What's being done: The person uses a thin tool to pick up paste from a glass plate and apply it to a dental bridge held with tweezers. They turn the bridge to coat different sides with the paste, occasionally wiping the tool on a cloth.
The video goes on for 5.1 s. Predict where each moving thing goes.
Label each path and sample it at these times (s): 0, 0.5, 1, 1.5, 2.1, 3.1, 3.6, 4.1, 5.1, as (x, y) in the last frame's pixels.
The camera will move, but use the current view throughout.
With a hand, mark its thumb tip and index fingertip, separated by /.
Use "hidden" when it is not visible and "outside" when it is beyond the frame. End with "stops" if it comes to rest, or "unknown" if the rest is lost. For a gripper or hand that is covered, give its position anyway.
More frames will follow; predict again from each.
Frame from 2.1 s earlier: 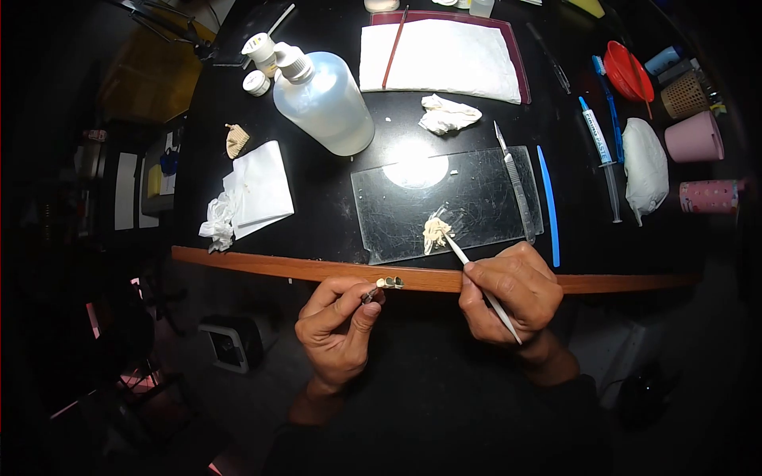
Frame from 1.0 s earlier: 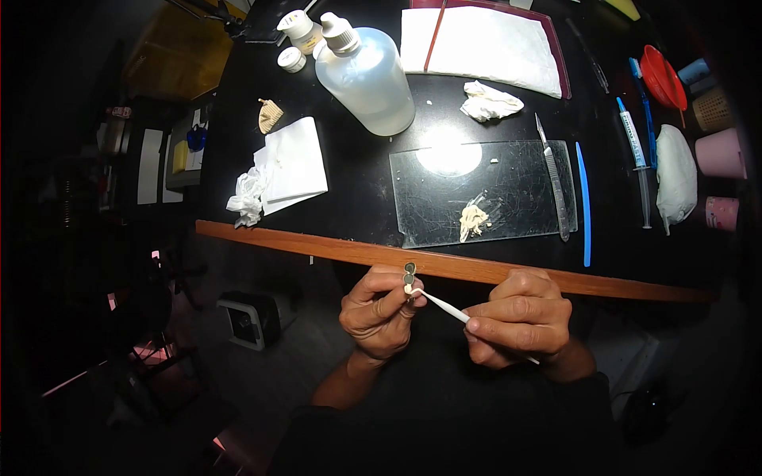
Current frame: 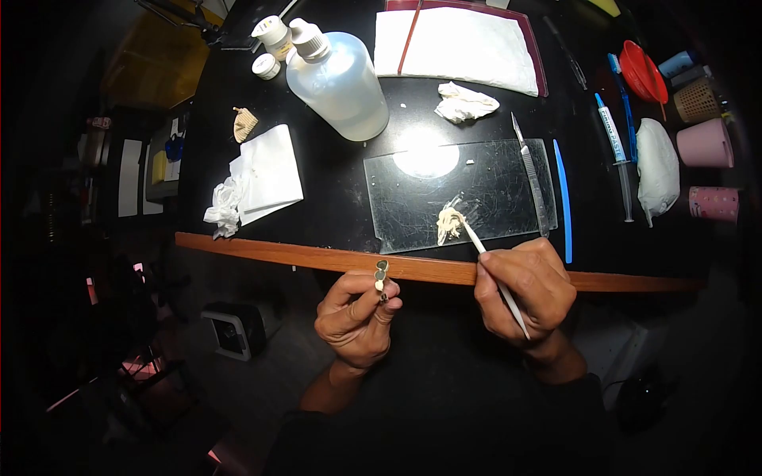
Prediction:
thin white applicator tool: (495, 277) (493, 282) (463, 311) (449, 318) (450, 318) (490, 292) (500, 273) (493, 273) (474, 291)
metal tweezers: hidden hidden (382, 296) hidden hidden (374, 265) (388, 257) (398, 247) (398, 250)
small dental bridge: (381, 277) (382, 272) (382, 272) (385, 275) (384, 275) (395, 255) (416, 264) stops
left hand: (401, 298)/(393, 286) (398, 296)/(390, 284) (401, 296)/(391, 283) (406, 298)/(396, 284) (405, 298)/(395, 284) (377, 271)/(389, 260) (387, 263)/(392, 264) (395, 254)/(392, 250) (394, 254)/(396, 247)
right hand: (488, 266)/(486, 260) (488, 271)/(484, 266) (455, 312)/(458, 309) (436, 324)/(438, 318) (436, 325)/(439, 319) (482, 288)/(482, 283) (496, 264)/(492, 261) (487, 268)/(483, 262) (466, 287)/(461, 281)

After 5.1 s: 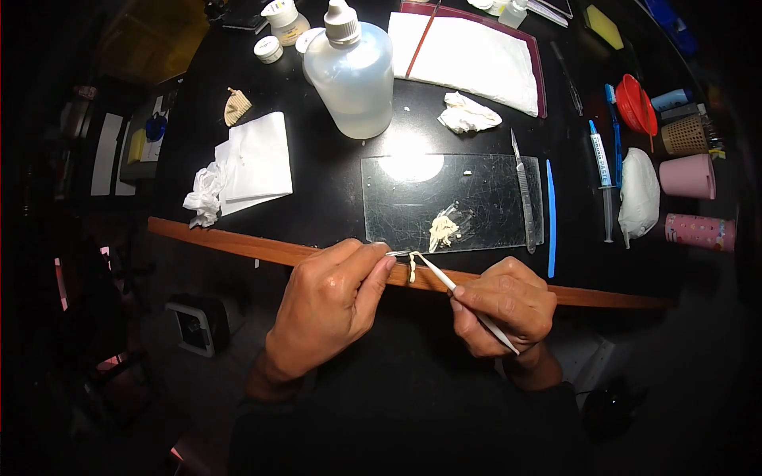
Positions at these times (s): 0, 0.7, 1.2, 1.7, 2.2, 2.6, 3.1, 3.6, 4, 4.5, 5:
thin white applicator tool: (467, 300) (470, 305) (470, 304) (481, 288) (467, 296) (464, 296) (518, 290) (456, 356) (577, 339) (502, 284) (482, 285)
metal tweezers: (391, 255) (390, 254) (390, 254) hidden hidden hidden (384, 220) (410, 266) (459, 307) (332, 266) (342, 258)
small dental bridge: (412, 267) (412, 268) (412, 267) (414, 249) (414, 249) (414, 250) (423, 217) (418, 176) (409, 203) (399, 237) (391, 226)
left hand: (387, 259)/(389, 252) (385, 258)/(387, 251) (385, 258)/(387, 253) (394, 243)/(384, 240) (394, 241)/(377, 247) (395, 241)/(375, 247) (373, 226)/(404, 210) (382, 210)/(425, 199) (437, 292)/(460, 240) (386, 236)/(372, 216) (391, 238)/(377, 208)
right hand: (457, 296)/(456, 290) (459, 301)/(460, 295) (462, 299)/(463, 294) (476, 278)/(473, 272) (454, 296)/(456, 289) (449, 297)/(451, 290) (491, 348)/(482, 300) (417, 366)/(415, 377) (479, 380)/(515, 377) (501, 286)/(500, 270) (479, 280)/(476, 273)

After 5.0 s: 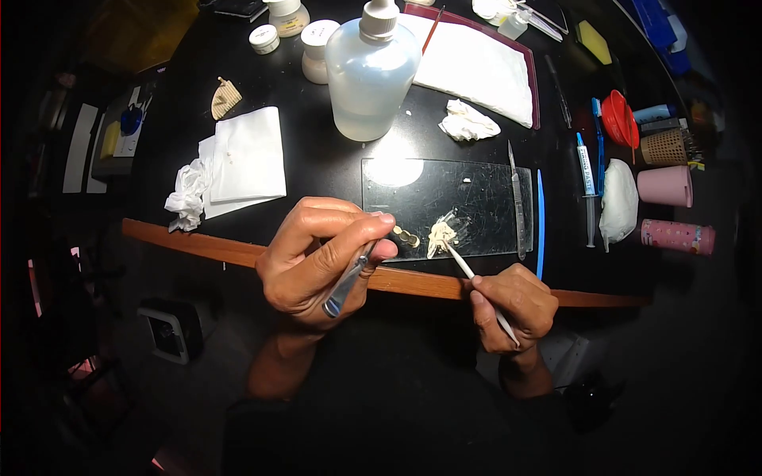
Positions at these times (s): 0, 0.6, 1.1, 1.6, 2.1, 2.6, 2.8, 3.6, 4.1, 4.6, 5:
metal tweezers: (355, 269) (369, 280) (354, 281) (358, 279) (361, 281) (363, 280) (363, 285) (371, 287) (369, 285) (362, 282) (360, 277)
small dental bridge: (406, 236) (410, 246) (413, 242) (413, 242) (414, 241) (414, 256) (415, 258) (415, 258) (415, 248) stops
left hand: (403, 247)/(396, 217) (408, 264)/(403, 233) (400, 255)/(398, 231) (402, 256)/(401, 232) (404, 261)/(403, 234) (411, 266)/(406, 239) (413, 271)/(405, 242) (415, 273)/(408, 244) (415, 271)/(408, 240) (408, 262)/(404, 239) (413, 260)/(404, 235)
right hand: (477, 286)/(476, 279) (479, 282)/(480, 276) (478, 281)/(478, 275) (483, 283)/(483, 278) (484, 286)/(485, 280) (470, 287)/(466, 280) (467, 286)/(463, 282) (465, 286)/(462, 282) (484, 280)/(482, 273) (482, 289)/(479, 283) (462, 286)/(460, 280)

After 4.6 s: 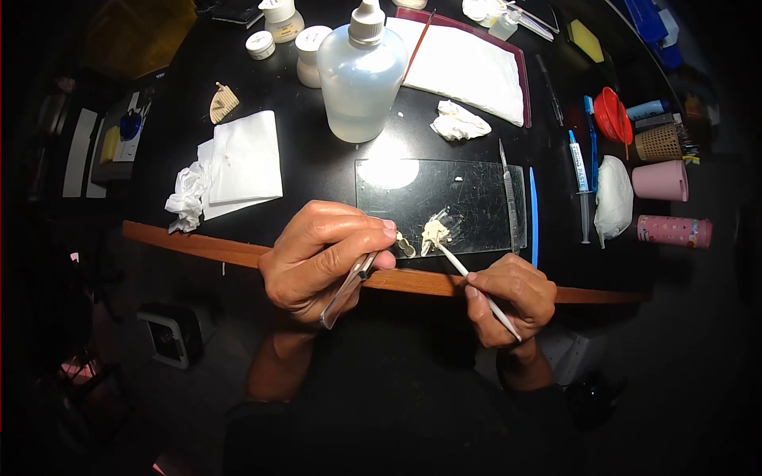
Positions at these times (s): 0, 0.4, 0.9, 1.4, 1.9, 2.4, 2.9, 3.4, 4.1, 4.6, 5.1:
thin white applicator tool: (477, 288) (461, 283) (462, 284) (460, 281) (459, 281) (479, 285) (482, 282) (461, 286) stops
right hand: (475, 285)/(472, 278) (455, 282)/(453, 275) (453, 282)/(451, 275) (452, 278)/(450, 271) (455, 278)/(453, 271) (477, 276)/(475, 271) (475, 280)/(474, 276) (456, 284)/(454, 280) stops

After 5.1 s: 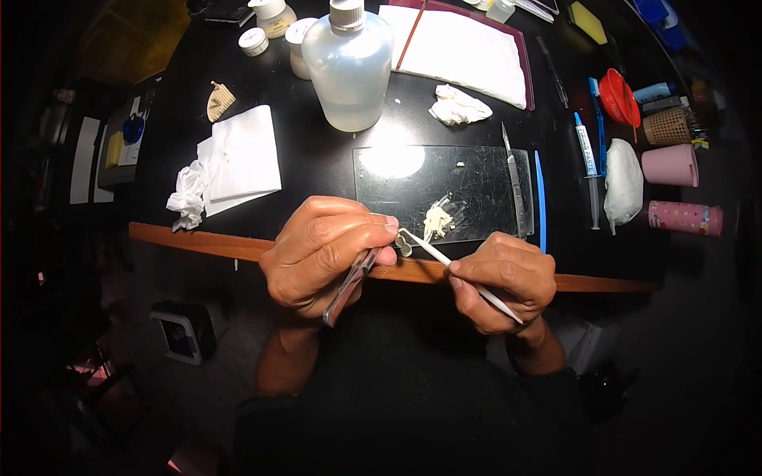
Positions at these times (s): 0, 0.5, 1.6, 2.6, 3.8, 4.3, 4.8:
thin white applicator tool: (463, 273) (463, 274) (487, 269) (434, 289) (427, 290) (477, 275) (473, 279)
metal tweezers: (355, 276) (355, 277) (325, 249) (317, 195) (336, 193) (350, 179) (337, 169)
small dental bridge: (404, 245) (403, 244) (402, 244) (372, 211) (363, 209) (385, 211) (397, 226)
left hand: (405, 256)/(394, 228) (405, 256)/(394, 228) (385, 243)/(361, 216) (371, 227)/(345, 190) (378, 226)/(352, 191) (398, 228)/(375, 197) (382, 199)/(369, 186)
right hand: (456, 273)/(453, 268) (457, 273)/(455, 269) (481, 264)/(478, 258) (422, 292)/(424, 282) (411, 295)/(416, 282) (468, 270)/(470, 261) (466, 278)/(468, 271)

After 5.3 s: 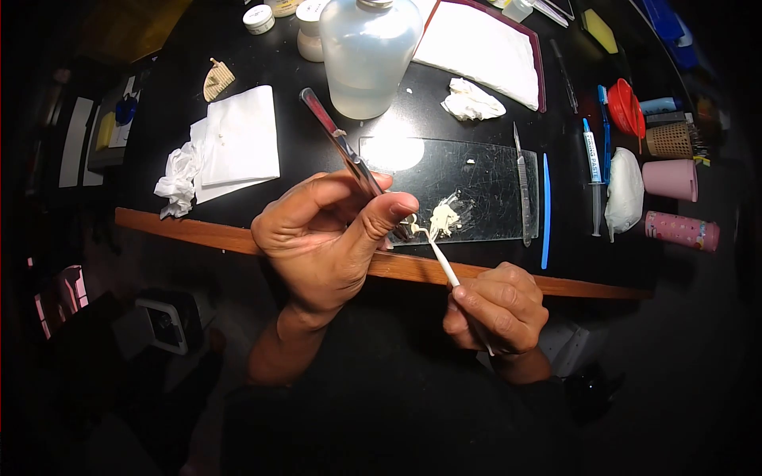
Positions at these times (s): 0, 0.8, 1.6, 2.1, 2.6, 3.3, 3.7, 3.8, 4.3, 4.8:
thin white applicator tool: (458, 289) (458, 292) (453, 292) (450, 292) (449, 290) (449, 289) (465, 294) (471, 292) (491, 279) (486, 287)
metal tweezers: (352, 159) (358, 168) (359, 171) (355, 172) (354, 174) (353, 176) (343, 171) (338, 171) (341, 217) (340, 199)
small dental bridge: (412, 225) (411, 229) (410, 230) (409, 230) (408, 232) (408, 232) (411, 225) (412, 219) (422, 241) (414, 235)
left hand: (401, 197)/(384, 178) (411, 212)/(391, 192) (414, 214)/(390, 192) (411, 213)/(389, 195) (409, 212)/(386, 194) (401, 207)/(385, 191) (396, 207)/(374, 188) (387, 204)/(367, 189) (328, 202)/(340, 193) (375, 220)/(373, 202)
right hand: (437, 304)/(451, 290) (433, 309)/(449, 295) (434, 298)/(446, 291) (434, 295)/(441, 289) (437, 292)/(443, 289) (437, 292)/(443, 286) (443, 297)/(457, 288) (453, 295)/(466, 287) (489, 272)/(490, 267) (483, 284)/(484, 276)

